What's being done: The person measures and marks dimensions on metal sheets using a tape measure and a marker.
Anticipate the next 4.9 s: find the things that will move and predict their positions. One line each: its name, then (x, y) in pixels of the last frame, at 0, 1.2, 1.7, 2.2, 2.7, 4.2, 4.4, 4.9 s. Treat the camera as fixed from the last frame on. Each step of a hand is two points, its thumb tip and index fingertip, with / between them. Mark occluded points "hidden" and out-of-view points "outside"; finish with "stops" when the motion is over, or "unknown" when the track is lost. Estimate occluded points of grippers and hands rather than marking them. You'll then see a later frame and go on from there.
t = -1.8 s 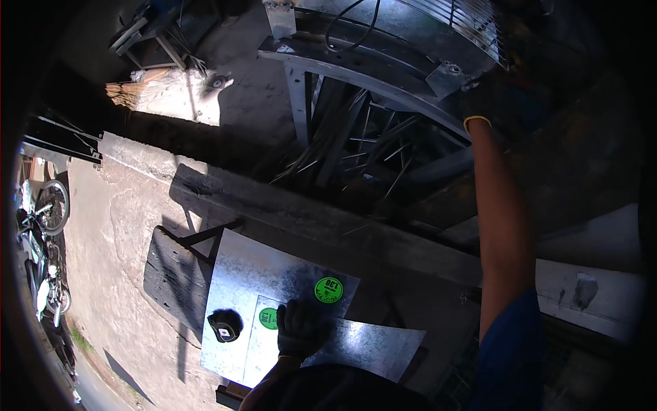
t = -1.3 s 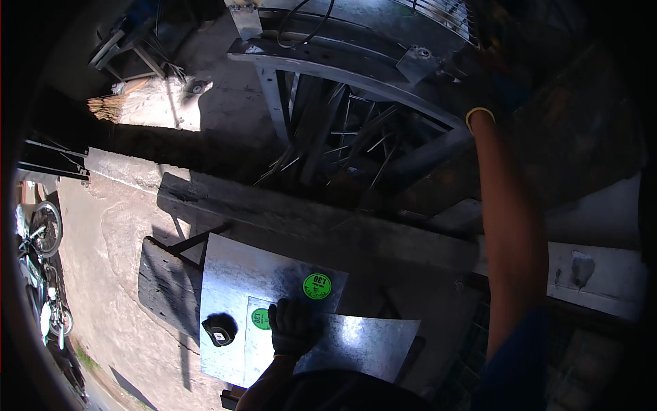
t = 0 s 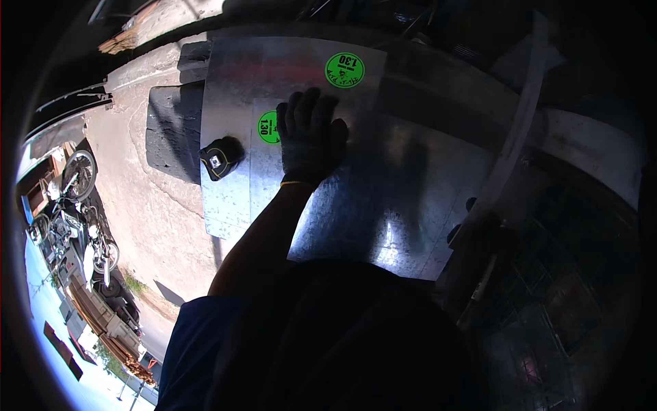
long metal straightedge strip: (510, 152) (353, 216) (355, 213) (357, 211) (356, 216) stops
white marker pen: (480, 288) (341, 288) stops
left hand: (339, 123)/(333, 99) (363, 192)/(372, 166) (366, 187)/(367, 149) stops
right hand: (464, 203)/(467, 181) (347, 277)/(350, 273) (344, 275)/(347, 272) (340, 274)/(346, 273) (338, 279)/(347, 281) stops

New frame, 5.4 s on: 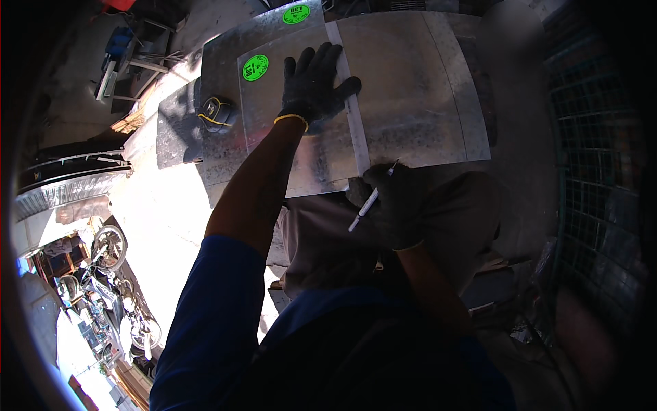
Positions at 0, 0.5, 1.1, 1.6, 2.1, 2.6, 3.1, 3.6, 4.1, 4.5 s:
white marker pen: (371, 200) (370, 200) (370, 200) (370, 200) (368, 202) (369, 201) (369, 202) (408, 195) (390, 55) (381, 32)
left hand: (356, 83)/(337, 48) (356, 83)/(337, 46) (355, 83)/(337, 46) (355, 84)/(336, 47) (357, 84)/(337, 46) (346, 116)/(340, 62) (347, 122)/(345, 62) (346, 122)/(345, 65) stops
right hand: (364, 182)/(371, 178) (363, 187)/(370, 186) (362, 185)/(370, 187) (361, 187)/(372, 190) (365, 182)/(372, 185) (358, 185)/(374, 187) (357, 189)/(370, 179) (406, 162)/(399, 148) (362, 44)/(362, 41) (351, 27)/(354, 24)

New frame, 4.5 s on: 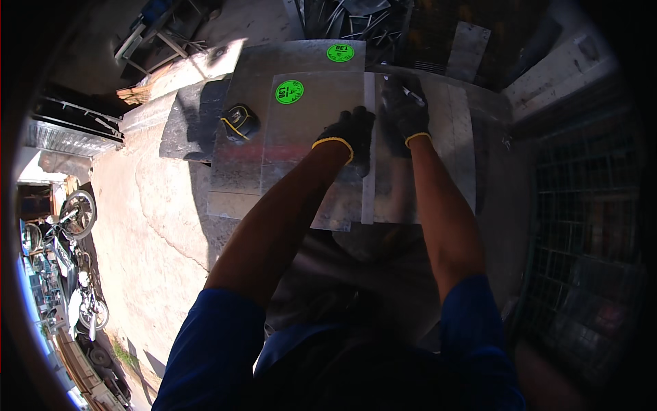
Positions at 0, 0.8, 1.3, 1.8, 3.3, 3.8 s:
white marker pen: (411, 95) (403, 86) (405, 98) (408, 136) (402, 251) (411, 265)
right hand: (387, 83)/(389, 80) (383, 77)/(386, 72) (385, 89)/(386, 84) (386, 125)/(387, 120) (386, 236)/(387, 228) (392, 249)/(393, 239)

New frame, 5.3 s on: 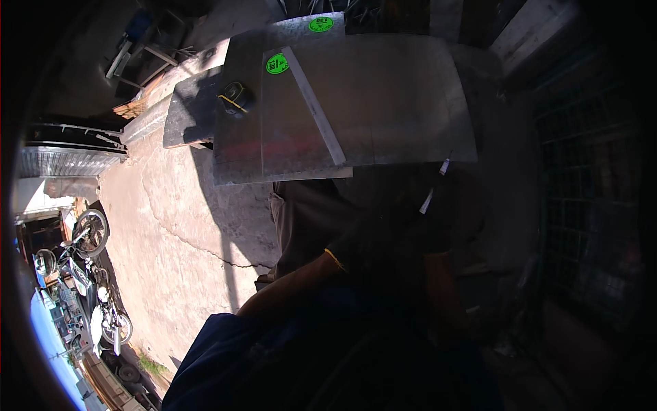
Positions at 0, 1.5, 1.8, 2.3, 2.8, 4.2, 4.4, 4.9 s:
metal sheet with green sticker: (370, 98) (370, 98) (370, 98) (370, 98) (370, 98) (371, 104) (384, 110) (440, 97)
long metal straightedge strip: (314, 104) (314, 104) (314, 104) (314, 104) (314, 104) (272, 107) (277, 109) (298, 101)
white marker pen: (433, 188) (421, 244) (405, 253) (383, 234) (366, 220) (416, 155) (453, 151) (516, 121)
left hand: (394, 238)/(405, 219) (383, 238)/(390, 225) (374, 244)/(380, 224) (362, 262)/(375, 233) (348, 255)/(366, 217) (284, 139)/(282, 122) (284, 141)/(277, 120) (293, 133)/(282, 113)
right hand: (429, 195)/(437, 169) (391, 236)/(385, 215) (406, 237)/(400, 216) (378, 259)/(373, 239) (379, 220)/(380, 198) (407, 157)/(425, 147) (435, 150)/(432, 153) (503, 116)/(509, 124)

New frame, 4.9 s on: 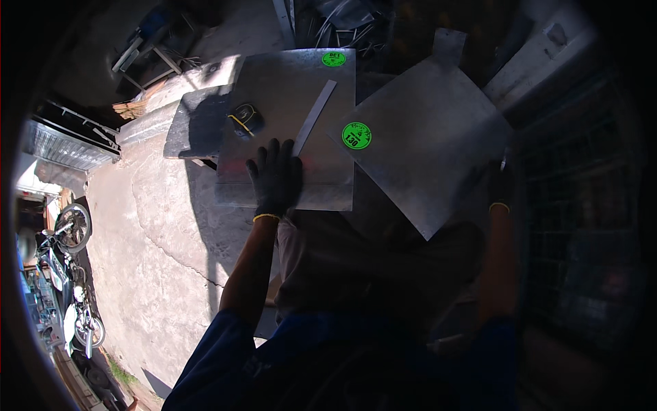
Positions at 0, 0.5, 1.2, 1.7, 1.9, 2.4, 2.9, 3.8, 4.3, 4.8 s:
metal sheet with green sticker: (435, 140) (435, 146) (441, 135) (436, 137) (434, 134) (434, 133) (432, 132) (441, 134) (472, 136) (472, 136)
long metal straightedge strip: (305, 132) (307, 126) (305, 134) (306, 131) (309, 131) (315, 147) (313, 148) (307, 147) (302, 140) (299, 143)
white marker pen: (503, 162) (459, 210) (468, 189) (473, 175) (467, 170) (460, 169) (453, 169) (419, 179) (348, 197) (360, 209)
black and yellow tape measure: (245, 119) (245, 119) (245, 119) (245, 119) (245, 119) (245, 119) (246, 115) (208, 124) stops
left hand: (298, 163)/(289, 142) (295, 162)/(287, 141) (297, 160)/(288, 140) (301, 156)/(293, 138) (304, 153)/(297, 140) (306, 150)/(295, 137) (254, 124)/(238, 107) (316, 178)/(303, 148) (292, 178)/(285, 164) (269, 178)/(266, 169)
right hand: (492, 159)/(497, 165) (449, 219)/(455, 212) (492, 189)/(496, 194) (470, 177)/(475, 167) (459, 175)/(462, 169) (454, 174)/(461, 164) (445, 173)/(453, 167) (411, 186)/(413, 179) (341, 204)/(346, 204) (346, 220)/(345, 214)

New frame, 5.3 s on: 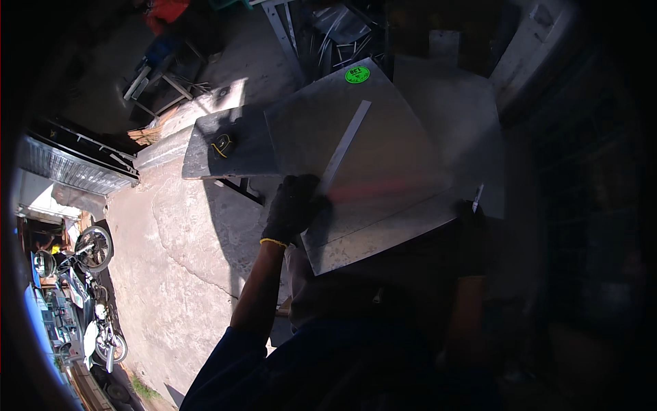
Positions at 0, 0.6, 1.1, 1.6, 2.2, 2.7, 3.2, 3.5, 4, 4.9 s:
metal sheet with green sticker: (353, 164) (365, 153) (370, 156) (379, 163) (391, 149) (382, 147) stops
long metal straightedge strip: (336, 159) (342, 162) (343, 169) (383, 195) (398, 192) (288, 165) (260, 163) stops
white marker pen: (477, 199) (489, 194) (436, 221) (487, 185) (486, 132) (468, 157) (467, 156) (467, 156) (465, 157) (411, 165)
black and yellow tape measure: (223, 145) (223, 145) (223, 145) (223, 145) (223, 145) (223, 145) (223, 145) (223, 145) (220, 142) (356, 162)
left hand: (324, 200)/(316, 180) (341, 198)/(311, 184) (354, 198)/(348, 205) (422, 237)/(417, 238) (430, 227)/(427, 226) (295, 191)/(300, 200) (248, 176)/(243, 179) (243, 165)/(239, 162) (235, 138)/(217, 136) (364, 163)/(360, 154)
right hand: (462, 213)/(464, 203) (473, 198)/(475, 186) (423, 227)/(427, 225) (477, 189)/(475, 190) (471, 137)/(474, 135) (457, 160)/(461, 153) (457, 160)/(461, 154) (457, 165)/(463, 155) (460, 160)/(464, 156) (411, 170)/(418, 160)

